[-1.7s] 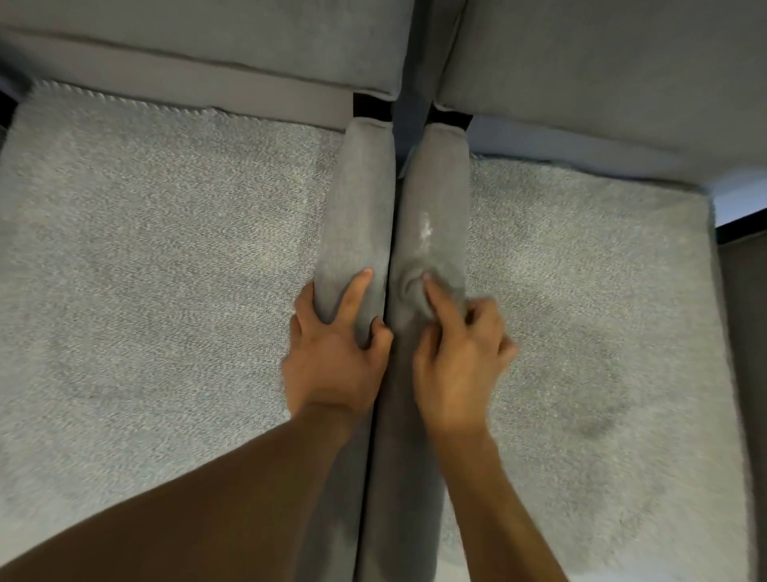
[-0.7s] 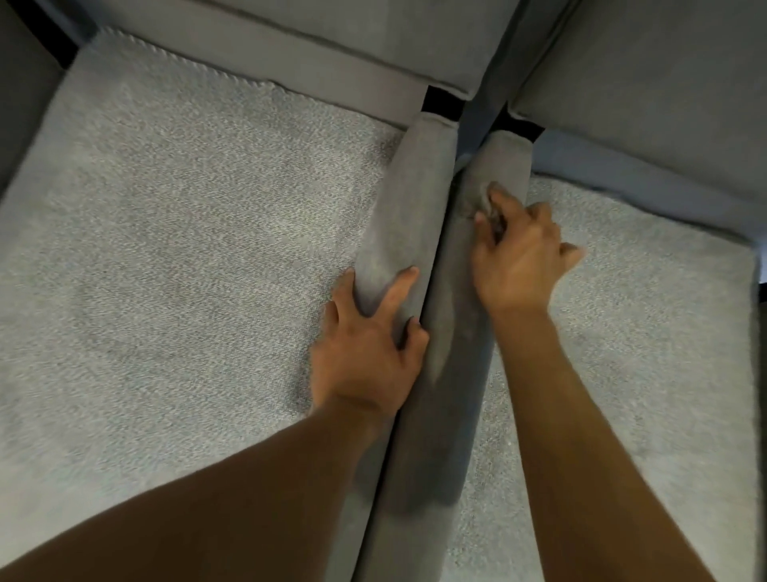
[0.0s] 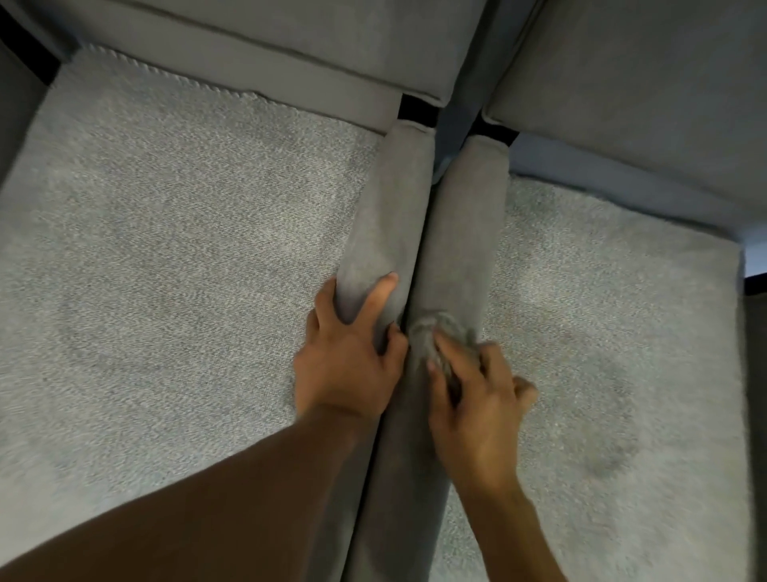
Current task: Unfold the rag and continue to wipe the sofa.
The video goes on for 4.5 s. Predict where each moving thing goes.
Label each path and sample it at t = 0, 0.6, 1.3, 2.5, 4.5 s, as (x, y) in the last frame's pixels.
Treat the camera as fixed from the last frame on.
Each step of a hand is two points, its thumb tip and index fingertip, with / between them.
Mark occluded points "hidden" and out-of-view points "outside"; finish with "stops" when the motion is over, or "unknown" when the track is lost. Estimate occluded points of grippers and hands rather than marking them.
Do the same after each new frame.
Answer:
gray cleaning rag: (436, 336) (454, 285) (419, 391) (454, 470) hidden
left hand: (399, 326)/(388, 271) (399, 325)/(388, 272) (383, 318)/(386, 274) (470, 332)/(465, 281) unknown
right hand: (434, 364)/(432, 333) (445, 299)/(447, 270) (412, 415)/(413, 376) (454, 490)/(470, 452) unknown

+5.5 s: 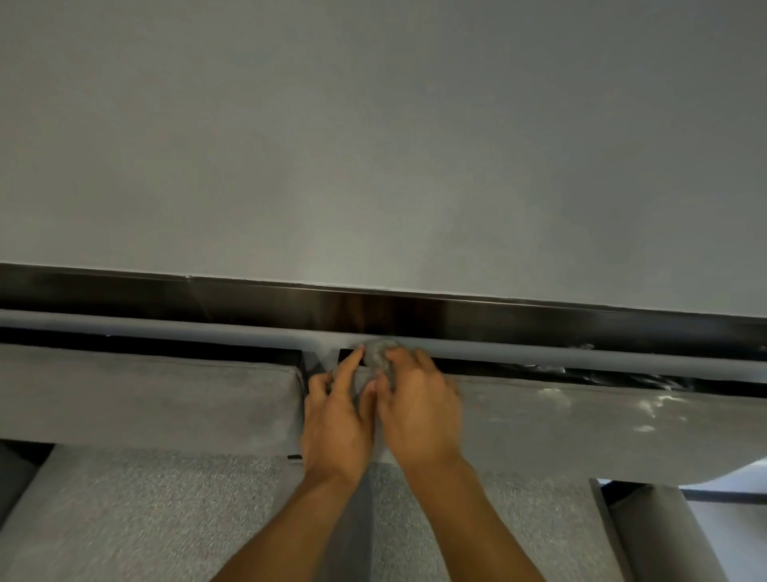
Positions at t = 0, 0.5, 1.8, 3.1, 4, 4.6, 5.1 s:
gray cleaning rag: (379, 356) (374, 355) (602, 376) (557, 406) (653, 386) (716, 388) (699, 386)
left hand: (370, 381)/(358, 342) (367, 385)/(355, 344) (481, 375)/(465, 347) (483, 377)/(467, 348) (481, 379)/(466, 352) (586, 392)/(570, 360) (645, 386)/(621, 357)
right hand: (384, 368)/(387, 347) (378, 372)/(380, 350) (612, 388)/(612, 372) (552, 427)/(558, 424) (664, 390)/(667, 372) (724, 400)/(726, 383) (696, 401)/(698, 386)

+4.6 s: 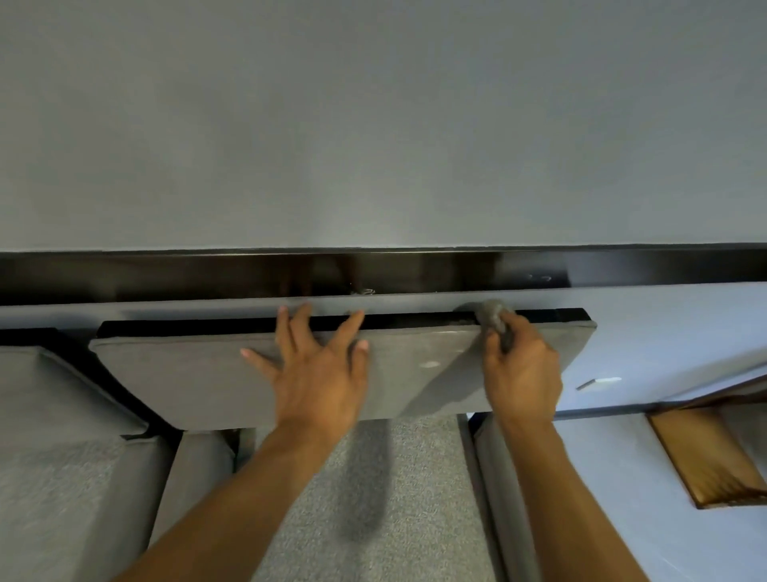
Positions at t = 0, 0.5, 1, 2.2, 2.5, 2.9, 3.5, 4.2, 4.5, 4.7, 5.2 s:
gray cleaning rag: (494, 319) (476, 319) (437, 321) (449, 359) (417, 393) (457, 368) (482, 313) (443, 328) (432, 341) stops
left hand: (359, 337)/(355, 307) (419, 325)/(413, 299) (415, 324)/(414, 299) (409, 326)/(413, 299) (411, 326)/(413, 298) (410, 326)/(413, 298) (408, 326)/(411, 296) (414, 331)/(412, 309) (417, 332)/(411, 308) (423, 336)/(415, 305) (397, 357)/(401, 311)
right hand: (496, 330)/(505, 313) (472, 334)/(476, 319) (433, 330)/(439, 326) (452, 379)/(453, 370) (409, 395)/(407, 388) (472, 365)/(475, 371) (486, 319)/(490, 299) (438, 344)/(444, 320) (422, 363)/(429, 350) (424, 370)/(430, 353) (418, 361)/(421, 363)

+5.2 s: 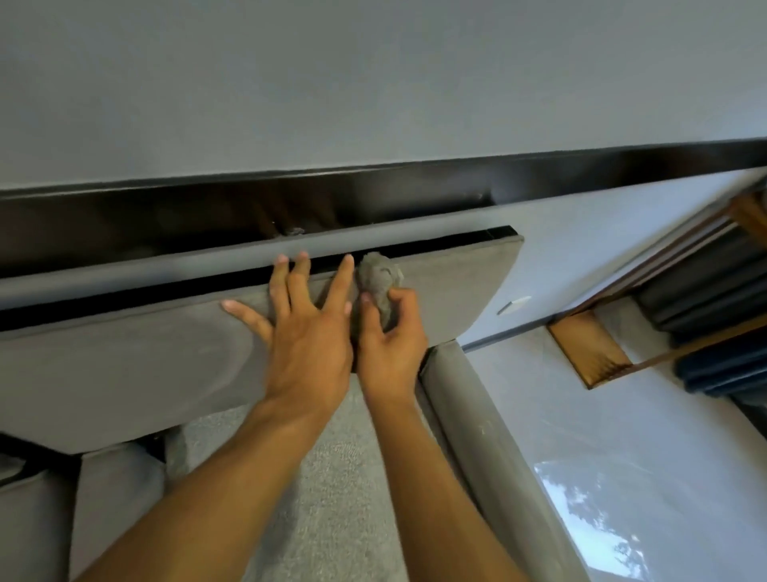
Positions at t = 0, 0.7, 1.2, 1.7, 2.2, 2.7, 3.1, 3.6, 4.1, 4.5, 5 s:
gray cleaning rag: (379, 281) (229, 348) (91, 310) (422, 258) (499, 255) (503, 454) (485, 406) (479, 421) (473, 399) (487, 428) (504, 438)
left hand: (343, 300)/(339, 248) (125, 397)/(70, 323) (122, 403)/(69, 326) (209, 392)/(181, 317) (370, 341)/(360, 275) (501, 358)/(513, 317) (469, 392)/(476, 370) (457, 377)/(477, 373) (453, 365)/(463, 351) (445, 364)/(462, 351) (445, 363)/(456, 345)
right hand: (367, 300)/(370, 301) (229, 343)/(236, 359) (91, 324)/(112, 286) (417, 250)/(425, 248) (504, 255)/(502, 246) (507, 470)/(499, 448) (493, 418)/(489, 405) (491, 443)/(483, 421) (483, 411)/(471, 399) (499, 450)/(491, 431) (516, 453)/(508, 429)

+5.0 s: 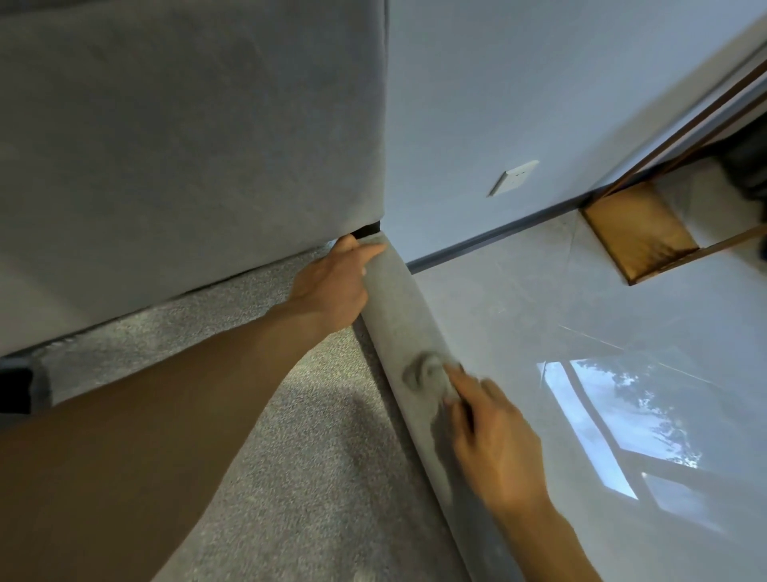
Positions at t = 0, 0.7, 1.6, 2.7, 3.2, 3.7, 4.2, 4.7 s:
gray cleaning rag: (431, 377) outside (486, 561) (528, 500) (524, 485) (476, 482) (396, 563) (346, 366)
left hand: (358, 270)/(380, 240) (478, 419)/(451, 352) (474, 421)/(453, 359) (457, 366)/(433, 322) (460, 368)/(433, 321) (448, 384)/(451, 344) (305, 439)/(294, 394) (296, 405)/(273, 367)
right hand: (448, 399)/(440, 363) outside outside/(488, 561) (540, 522)/(531, 487) (534, 506)/(523, 486) (490, 509)/(478, 477) outside/(383, 568) (347, 372)/(355, 363)

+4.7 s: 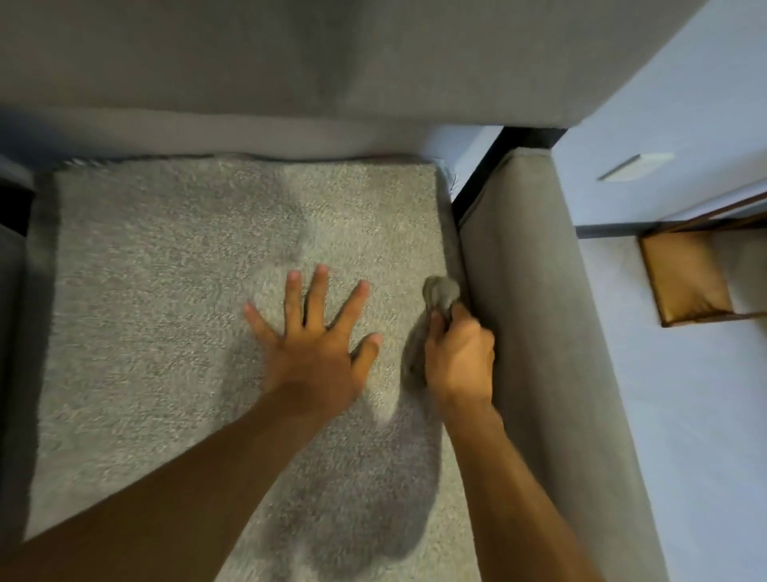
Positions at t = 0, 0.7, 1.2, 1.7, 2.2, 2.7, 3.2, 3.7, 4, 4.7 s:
gray cleaning rag: (437, 302) (432, 322) (437, 355) (441, 397) (446, 471) (485, 553) outside outside outside (389, 472)
left hand: (375, 328)/(358, 275) (376, 324)/(359, 269) (377, 328)/(359, 273) (378, 328)/(362, 275) (378, 345)/(366, 290) (373, 428)/(373, 369) (373, 427)/(374, 367) (347, 454)/(350, 391) (319, 468)/(324, 403) (319, 451)/(320, 388)
right hand: (442, 309)/(446, 304) (440, 327)/(443, 320) (435, 362)/(444, 351) (434, 415)/(445, 392) (426, 491)/(446, 446) outside/(478, 549) outside/(493, 578) outside outside (375, 490)/(382, 472)

